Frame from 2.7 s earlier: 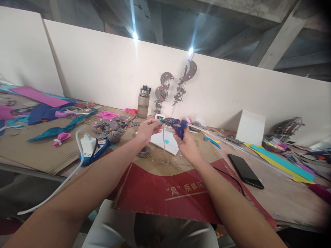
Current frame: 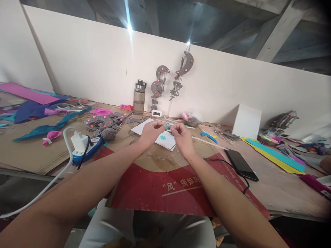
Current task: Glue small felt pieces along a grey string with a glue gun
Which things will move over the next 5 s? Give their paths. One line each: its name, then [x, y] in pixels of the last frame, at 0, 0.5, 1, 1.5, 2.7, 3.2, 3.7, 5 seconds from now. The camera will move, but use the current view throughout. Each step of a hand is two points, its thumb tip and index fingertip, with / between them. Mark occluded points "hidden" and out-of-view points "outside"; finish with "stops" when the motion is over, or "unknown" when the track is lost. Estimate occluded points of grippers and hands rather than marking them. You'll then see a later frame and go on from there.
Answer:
left hand: [168, 127]/[166, 128] [168, 129]/[168, 131] [167, 130]/[167, 131] [168, 130]/[167, 133] [166, 133]/[166, 134] [167, 132]/[167, 133] [168, 131]/[167, 133] [164, 127]/[163, 129]

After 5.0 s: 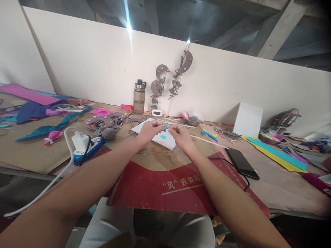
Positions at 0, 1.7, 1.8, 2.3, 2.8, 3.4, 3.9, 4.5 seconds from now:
blue hot glue gun: hidden [191, 123] [190, 118] [178, 117] [174, 120] stops
grey string with teal felt piece: [165, 127] [156, 117] [158, 119] stops
left hand: [164, 127]/[163, 129] [155, 114]/[153, 115] [158, 117]/[155, 118] stops
right hand: [169, 130]/[168, 130] [186, 130]/[187, 129] [184, 127]/[186, 123] [176, 126]/[177, 118] [172, 129]/[173, 121] stops

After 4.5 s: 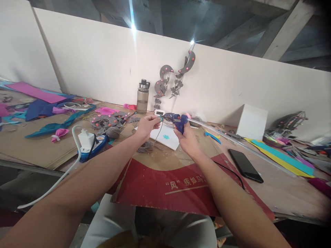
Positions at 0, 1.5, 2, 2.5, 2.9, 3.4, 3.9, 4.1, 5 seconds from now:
blue hot glue gun: [178, 120] [178, 120] [183, 119] [189, 131] hidden hidden hidden hidden hidden
grey string with teal felt piece: [161, 120] [161, 120] [160, 118] [162, 120] [166, 122] [172, 126] [175, 129] [172, 134] [171, 132]
left hand: [162, 119]/[159, 121] [162, 118]/[159, 120] [160, 116]/[158, 118] [163, 118]/[160, 120] [166, 121]/[164, 122] [172, 127]/[169, 128] [172, 123]/[173, 130] [174, 129]/[171, 132] [172, 129]/[168, 130]
right hand: [176, 130]/[177, 121] [176, 130]/[177, 120] [178, 126]/[179, 125] [186, 133]/[190, 137] [183, 126]/[185, 125] [176, 126]/[177, 127] [178, 127]/[178, 129] [175, 131]/[174, 133] [177, 130]/[175, 131]

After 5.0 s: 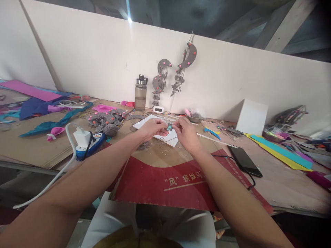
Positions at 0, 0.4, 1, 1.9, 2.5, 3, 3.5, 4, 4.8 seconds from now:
grey string with teal felt piece: [170, 128] [169, 126] [170, 125] [171, 126] [169, 126] [166, 122] [171, 125] stops
left hand: [170, 125]/[166, 127] [170, 126]/[168, 125] [170, 126]/[168, 126] [174, 130]/[171, 132] [171, 130]/[171, 134] [169, 124]/[167, 127] [173, 127]/[171, 127] [171, 127]/[169, 129] [172, 127]/[171, 127]
right hand: [175, 126]/[174, 127] [175, 126]/[174, 130] [173, 124]/[172, 134] [174, 122]/[174, 135] [172, 124]/[171, 135] [172, 126]/[171, 127] [175, 123]/[175, 126] [174, 125]/[173, 127] [173, 124]/[173, 126]

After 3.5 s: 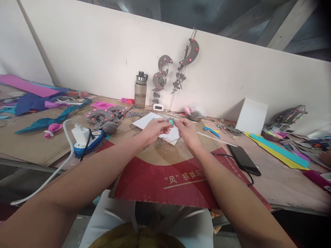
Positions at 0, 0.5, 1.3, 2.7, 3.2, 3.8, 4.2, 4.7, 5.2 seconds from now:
left hand: [173, 125]/[171, 125] [171, 125]/[169, 127] [173, 125]/[171, 125] [171, 124]/[170, 123] [166, 119]/[168, 121] [170, 124]/[169, 124] stops

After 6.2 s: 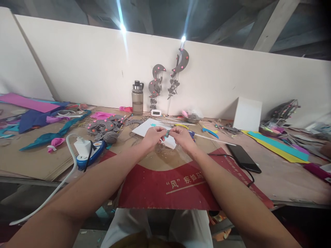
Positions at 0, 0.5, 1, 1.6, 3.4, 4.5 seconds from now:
grey string with teal felt piece: [168, 133] [161, 128] [145, 118] [138, 114] [181, 152] [180, 154]
left hand: [168, 131]/[167, 134] [161, 126]/[160, 128] [145, 115]/[144, 117] [137, 113]/[137, 114] [181, 152]/[184, 152] [180, 155]/[183, 155]
right hand: [169, 132]/[170, 134] [169, 131]/[169, 134] [176, 128]/[174, 131] [194, 138]/[186, 138] unknown

